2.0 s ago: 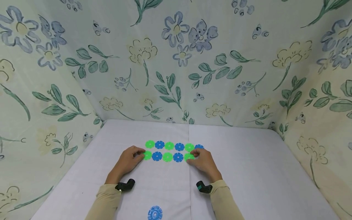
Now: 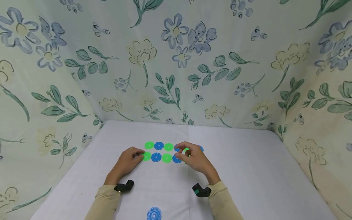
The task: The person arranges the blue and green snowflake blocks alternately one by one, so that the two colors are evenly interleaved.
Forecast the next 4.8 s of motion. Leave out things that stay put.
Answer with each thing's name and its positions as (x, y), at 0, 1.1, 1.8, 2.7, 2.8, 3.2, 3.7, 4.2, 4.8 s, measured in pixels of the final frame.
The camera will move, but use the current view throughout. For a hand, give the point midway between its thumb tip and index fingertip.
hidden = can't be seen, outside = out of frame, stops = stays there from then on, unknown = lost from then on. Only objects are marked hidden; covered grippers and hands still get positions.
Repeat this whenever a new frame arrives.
right hand: (177, 153) (161, 184) (157, 204) (156, 212) (156, 213) (157, 215) stops

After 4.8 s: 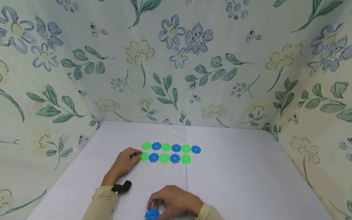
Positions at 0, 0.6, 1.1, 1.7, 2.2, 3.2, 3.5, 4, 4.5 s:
blue snowflake block: (152, 215) (151, 215) (152, 215) (155, 204) (166, 179) (185, 157) (190, 155) (195, 155) (197, 158)
right hand: (154, 217) (154, 216) (153, 215) (157, 200) (169, 176) (188, 155) (194, 153) (200, 153) (201, 155)

